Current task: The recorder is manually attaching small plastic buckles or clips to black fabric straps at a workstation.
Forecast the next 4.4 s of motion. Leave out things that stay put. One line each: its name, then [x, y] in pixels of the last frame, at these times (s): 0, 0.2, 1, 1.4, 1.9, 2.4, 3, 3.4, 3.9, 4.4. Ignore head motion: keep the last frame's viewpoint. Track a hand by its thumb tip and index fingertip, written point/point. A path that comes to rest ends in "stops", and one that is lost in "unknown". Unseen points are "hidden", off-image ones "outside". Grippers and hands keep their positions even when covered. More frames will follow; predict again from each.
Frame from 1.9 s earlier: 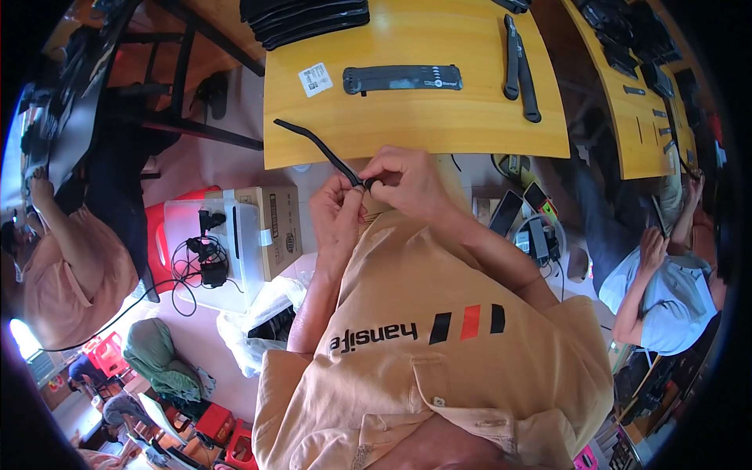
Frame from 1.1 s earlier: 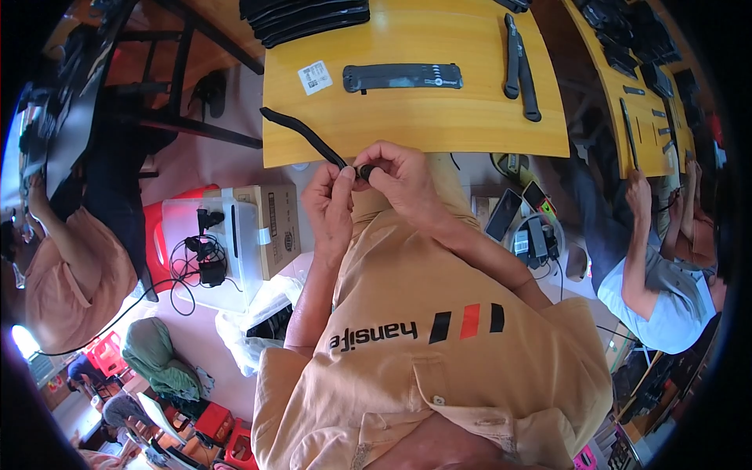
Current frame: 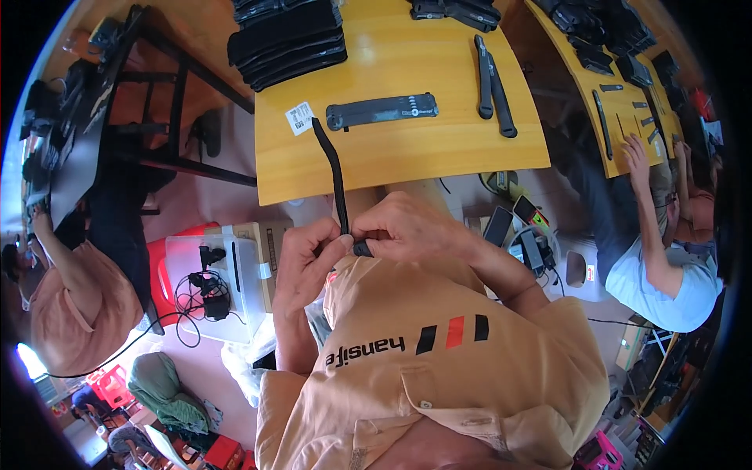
black fabric strap with white logo: [336, 174] [342, 176] [343, 153] [344, 148] [341, 145] [348, 168] [371, 218] [303, 233] [283, 154] [279, 145]
black fabric strap with white logo: hidden hidden hidden hidden hidden hidden [478, 139] [590, 67] [507, 68] [451, 168]
left hand: [347, 240]/[335, 250] [353, 242]/[333, 255] [351, 202]/[349, 221] [349, 197]/[351, 225] [336, 190]/[339, 227] [350, 212]/[354, 243] [297, 252]/[285, 282] [250, 268]/[248, 292] [297, 184]/[316, 199] [346, 164]/[344, 143]
right hand: [370, 245]/[372, 240] [374, 247]/[374, 246] [373, 207]/[375, 216] [366, 207]/[365, 216] [363, 201]/[370, 208] [363, 223]/[377, 228] [532, 99]/[534, 106] [627, 90]/[625, 99] [554, 104]/[548, 97] [489, 168]/[467, 154]

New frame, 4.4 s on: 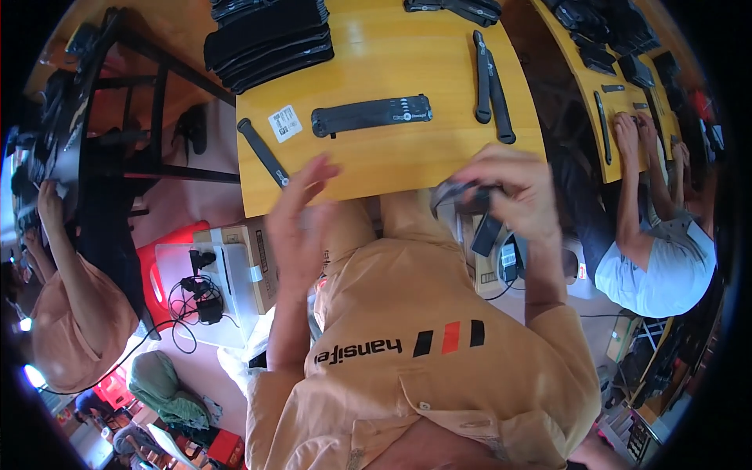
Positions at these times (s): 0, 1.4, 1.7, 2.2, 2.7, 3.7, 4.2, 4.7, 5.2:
black fabric strap with white logo: [447, 192] [375, 127] stops
left hand: [332, 188]/[330, 162] [322, 139]/[318, 141] [321, 140]/[317, 142] [320, 140]/[318, 144] stops
right hand: [488, 191]/[465, 177] [437, 127]/[434, 121] stops

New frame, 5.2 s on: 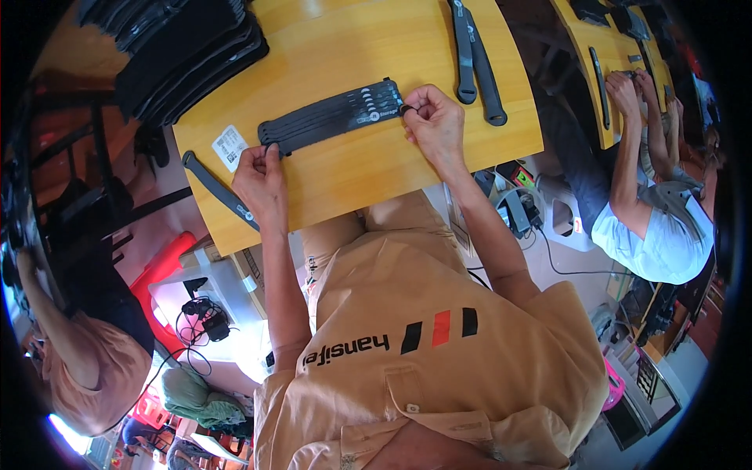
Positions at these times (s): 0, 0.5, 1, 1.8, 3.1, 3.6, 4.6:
black fabric strap with white logo: [219, 189] [219, 189] [219, 189] [219, 189] [260, 211] [258, 230] [229, 258]
black fabric strap with white logo: [338, 127] [339, 126] [336, 125] [324, 140] stops
left hand: [272, 146]/[268, 153] [270, 140]/[260, 146] [260, 136]/[257, 138] [386, 146]/[350, 101] [278, 244]/[289, 233] [289, 268]/[306, 267] [291, 294]/[301, 295]
right hand: [406, 111]/[406, 104] [404, 105]/[404, 100] [410, 98]/[405, 93] [391, 125]/[387, 85] [322, 250]/[298, 250] [321, 259]/[297, 260] [315, 276]/[293, 279]

